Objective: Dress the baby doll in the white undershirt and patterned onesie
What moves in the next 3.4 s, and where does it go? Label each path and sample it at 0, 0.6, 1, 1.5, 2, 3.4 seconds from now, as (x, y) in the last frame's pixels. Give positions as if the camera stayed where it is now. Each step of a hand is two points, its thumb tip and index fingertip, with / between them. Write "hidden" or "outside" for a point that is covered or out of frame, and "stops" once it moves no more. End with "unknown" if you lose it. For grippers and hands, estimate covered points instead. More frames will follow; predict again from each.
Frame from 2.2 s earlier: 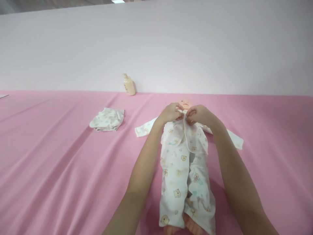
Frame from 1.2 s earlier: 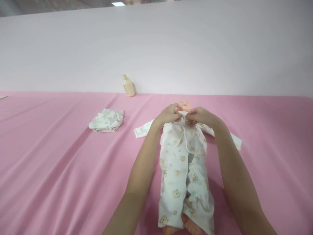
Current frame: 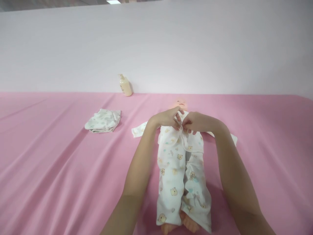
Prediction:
white patterned baby shirt: (180, 133) (181, 133) (182, 134) (182, 133) (182, 136) (182, 208)
left hand: (179, 129)/(184, 116) (179, 130)/(184, 115) (176, 132)/(184, 118) (176, 134)/(177, 121) unknown
right hand: (188, 129)/(186, 134) (186, 131)/(183, 131) (185, 133)/(179, 132) (179, 134)/(178, 136) (181, 135)/(178, 135) outside

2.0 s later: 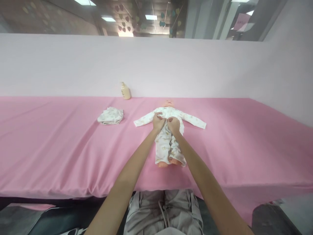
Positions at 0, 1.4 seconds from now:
white patterned baby shirt: (168, 118) (165, 137)
right hand: (168, 120)/(166, 120) outside

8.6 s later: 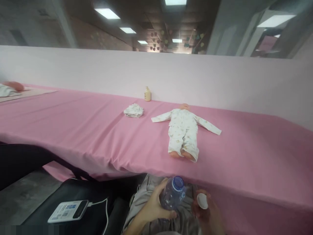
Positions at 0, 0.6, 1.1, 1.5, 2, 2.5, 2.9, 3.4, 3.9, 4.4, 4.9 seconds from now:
clear blue plastic water bottle: (173, 194) (183, 211) (183, 208) (183, 209) (183, 209) (184, 209) (184, 210) (183, 209) (182, 208) stops
white bottle cap: (202, 201) (203, 197) (207, 195) (212, 193) (218, 189) (220, 189) (222, 196) (215, 192) (212, 195) (211, 198) (217, 202)
left hand: (177, 218)/(174, 181) (181, 226)/(189, 200) (181, 222)/(187, 198) (181, 221)/(186, 199) (180, 221)/(186, 198) (181, 221)/(187, 198) (181, 222)/(187, 200) (180, 222)/(185, 199) (180, 221)/(183, 198) stops
right hand: (205, 191)/(194, 195) (194, 188)/(199, 202) (210, 182)/(212, 201) (222, 175)/(220, 196) (220, 176)/(211, 189) (227, 183)/(211, 180) (230, 195)/(213, 187) (224, 188)/(205, 183) (212, 180)/(206, 196) (209, 180)/(206, 198) (216, 182)/(217, 210)

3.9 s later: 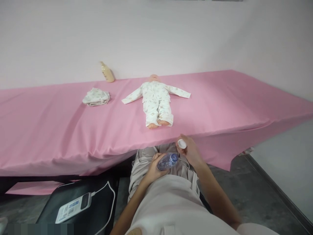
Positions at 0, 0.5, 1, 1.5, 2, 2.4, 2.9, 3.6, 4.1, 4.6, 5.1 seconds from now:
white bottle cap: (182, 144) (182, 146) (186, 147) (183, 146) (179, 144) (178, 145) (182, 148) (182, 149) (185, 149) (186, 148) (181, 146)
right hand: (181, 134)/(179, 146) (180, 135)/(179, 148) (184, 134)/(186, 152) (183, 133)/(180, 148) (182, 136)/(175, 141) (183, 138)/(173, 143) (180, 139)/(178, 148) (180, 138)/(178, 148) (182, 138)/(179, 140) (188, 136)/(180, 141) (183, 137)/(177, 145)

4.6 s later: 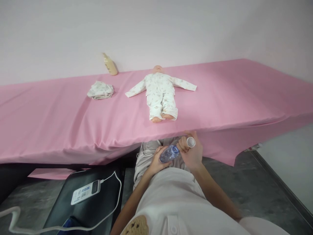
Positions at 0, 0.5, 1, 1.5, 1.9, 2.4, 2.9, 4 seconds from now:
white bottle cap: (191, 142) (185, 140) (182, 140) (179, 142) (180, 141) (175, 142) (171, 146) (169, 149)
right hand: (193, 131)/(184, 135) (188, 132)/(182, 139) (187, 138)/(178, 137) (185, 141)/(176, 139) (185, 142)/(175, 139) (175, 145)/(173, 139) (170, 150)/(168, 143) (170, 151)/(165, 143)

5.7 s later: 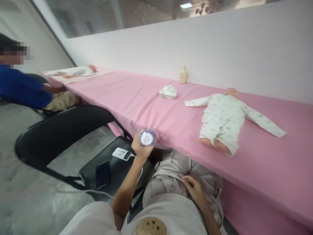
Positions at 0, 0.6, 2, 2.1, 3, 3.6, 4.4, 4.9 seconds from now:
white patterned baby shirt: (224, 110) (224, 110) (224, 110) (224, 110) (221, 111) (219, 115) stops
clear blue plastic water bottle: (148, 138) (107, 143) hidden hidden hidden hidden hidden hidden
white bottle cap: (146, 138) (102, 137) hidden hidden hidden hidden hidden hidden
left hand: (157, 137)/(145, 131) (116, 141)/(107, 141) unknown
right hand: (183, 179)/(181, 180) (191, 173)/(190, 175) (187, 173)/(186, 174) (187, 175)/(185, 176) unknown

